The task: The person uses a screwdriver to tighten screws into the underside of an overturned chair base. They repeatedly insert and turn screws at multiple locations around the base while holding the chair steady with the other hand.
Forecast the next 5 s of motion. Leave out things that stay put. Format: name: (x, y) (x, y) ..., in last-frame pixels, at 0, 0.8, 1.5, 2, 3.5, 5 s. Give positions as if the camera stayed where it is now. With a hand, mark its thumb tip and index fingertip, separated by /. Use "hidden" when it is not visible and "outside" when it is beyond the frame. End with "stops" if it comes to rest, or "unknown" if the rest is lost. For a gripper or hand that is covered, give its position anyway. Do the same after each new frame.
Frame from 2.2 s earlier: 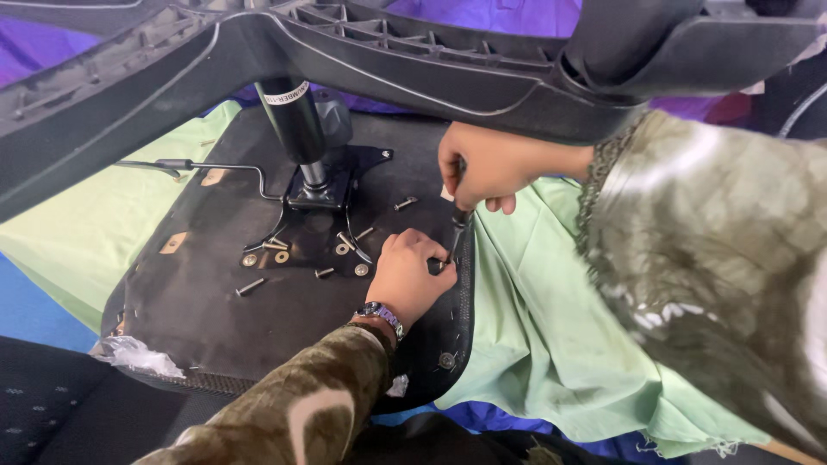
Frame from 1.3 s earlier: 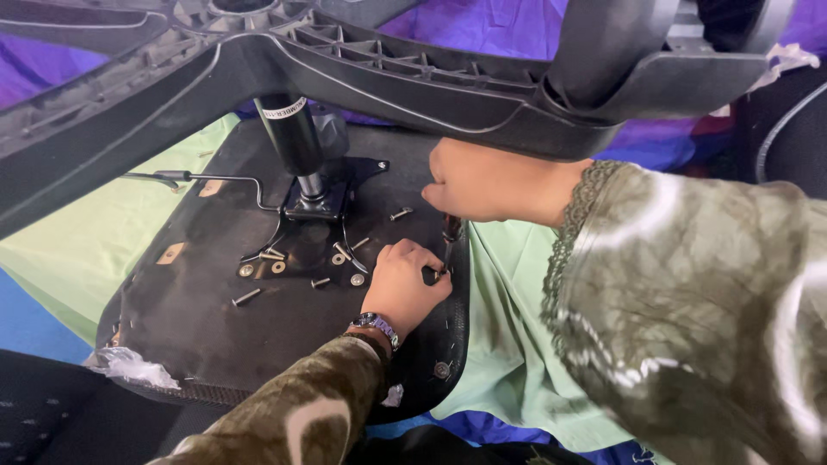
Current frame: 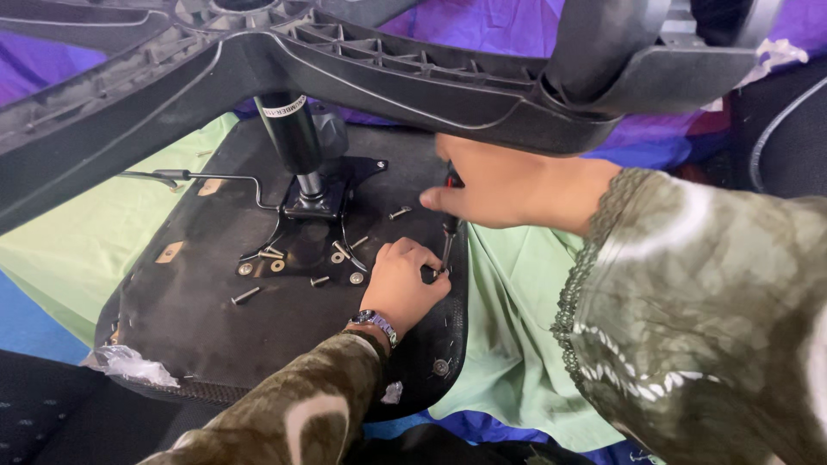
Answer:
red and black screwdriver: (451, 220) (460, 218) (463, 215) (472, 212) (462, 214) (461, 214)
right hand: (436, 197)/(456, 169) (448, 182)/(449, 171) (442, 196)/(457, 156) (466, 182)/(485, 169) (465, 184)/(467, 159) (457, 185)/(468, 173)

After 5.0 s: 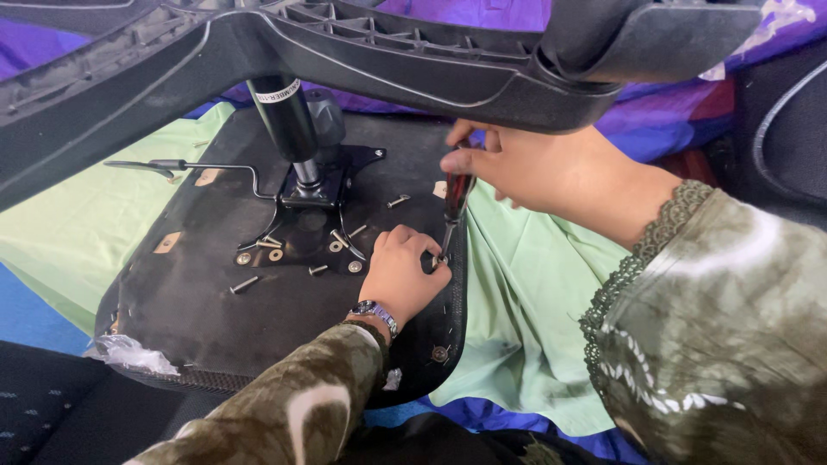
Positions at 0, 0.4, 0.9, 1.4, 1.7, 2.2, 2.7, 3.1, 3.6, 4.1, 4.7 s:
right hand: (451, 168)/(463, 155) (460, 174)/(441, 148) (452, 177)/(457, 151) (456, 173)/(479, 148) (473, 182)/(466, 159) (481, 174)/(465, 156) (448, 169)/(457, 148) (463, 176)/(502, 171) (469, 174)/(469, 152) (471, 177)/(457, 157) (461, 178)/(480, 147)

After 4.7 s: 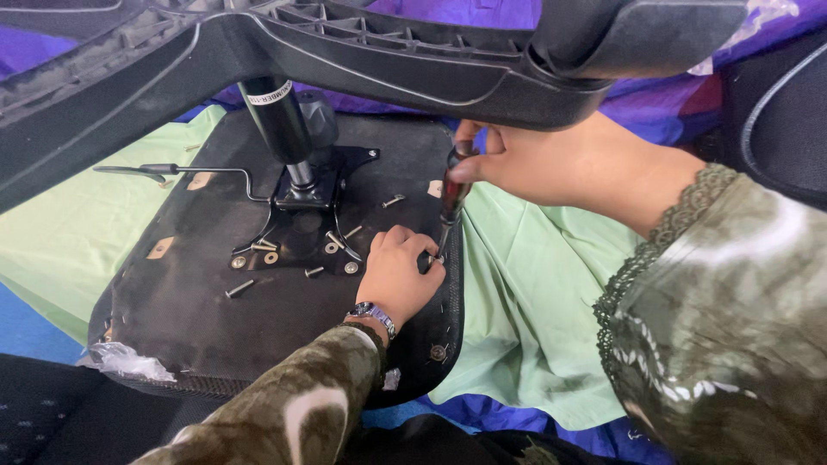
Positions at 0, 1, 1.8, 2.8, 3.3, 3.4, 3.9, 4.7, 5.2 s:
right hand: (455, 177)/(473, 146) (465, 180)/(460, 163) (477, 171)/(461, 143) (434, 170)/(487, 155) (471, 168)/(456, 146) (458, 162)/(470, 141) (471, 184)/(459, 153) (454, 186)/(462, 153) (470, 186)/(459, 156)

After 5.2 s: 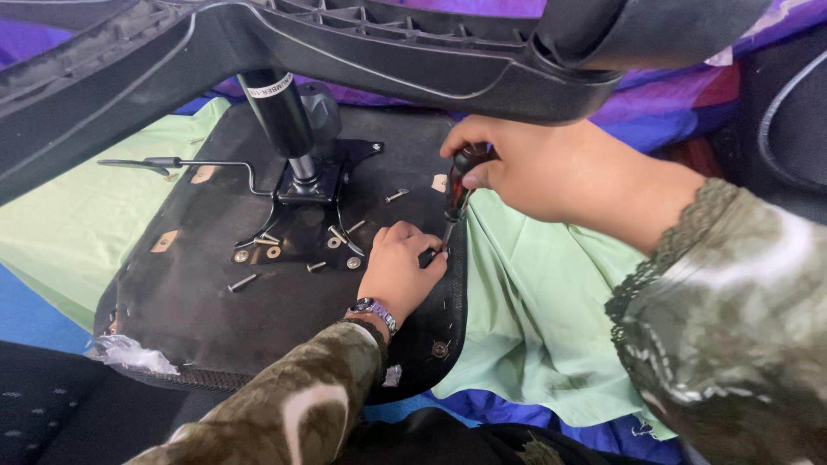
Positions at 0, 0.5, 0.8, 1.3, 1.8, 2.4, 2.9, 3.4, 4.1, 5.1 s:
red and black screwdriver: (456, 194) (473, 193) (470, 200) (476, 211) (457, 215) (468, 227) (467, 221) (465, 224) (465, 220) (455, 215)
right hand: (473, 182)/(462, 151) (475, 168)/(497, 148) (485, 206)/(466, 184) (485, 199)/(507, 191) (470, 219)/(476, 200) (482, 229)/(483, 204) (469, 215)/(488, 206) (484, 223)/(494, 212) (487, 222)/(471, 210) (466, 214)/(466, 195)

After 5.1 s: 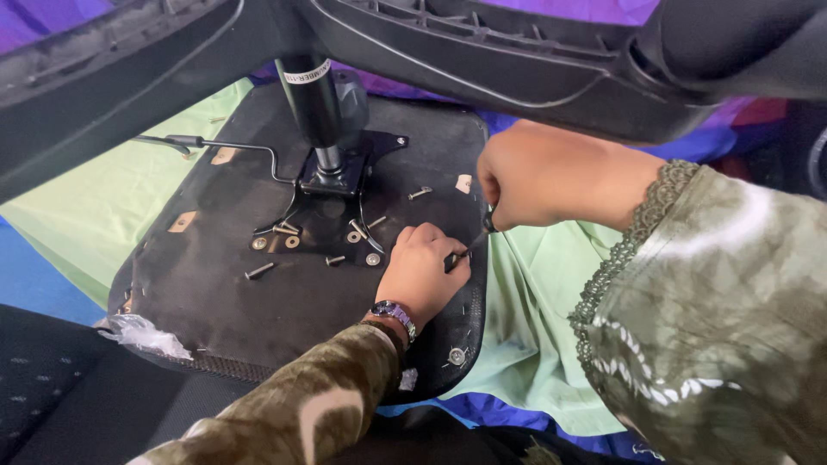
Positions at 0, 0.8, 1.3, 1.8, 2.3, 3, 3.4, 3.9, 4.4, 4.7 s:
right hand: (501, 222)/(502, 202) (507, 219)/(496, 205) (498, 222)/(510, 207) (491, 217)/(513, 193) (526, 232)/(511, 211) (498, 230)/(505, 209) (510, 206)/(502, 203) (509, 207)/(508, 198) (511, 215)/(499, 203) (495, 210)/(498, 201)

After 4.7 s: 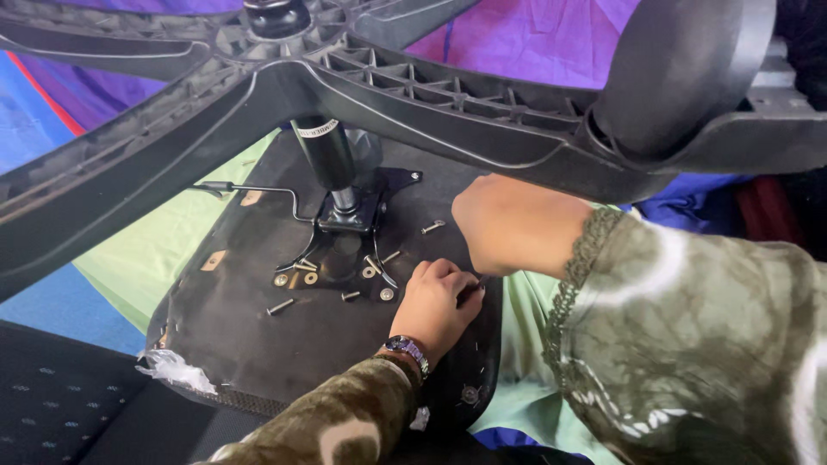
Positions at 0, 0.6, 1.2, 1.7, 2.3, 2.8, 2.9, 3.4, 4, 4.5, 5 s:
red and black screwdriver: (497, 263) (496, 266) (489, 261) (490, 262) (493, 272) (486, 275) (484, 277) (506, 259) (489, 272) (508, 256) (483, 274)
right hand: (501, 248)/(504, 239) (515, 257)/(507, 248) (498, 256)/(513, 235) (506, 251)/(496, 244) (507, 266)/(500, 241) (506, 259)/(496, 246) (508, 256)/(504, 242) (520, 267)/(512, 247) (510, 253)/(506, 245) (524, 258)/(512, 244) (501, 248)/(499, 236)

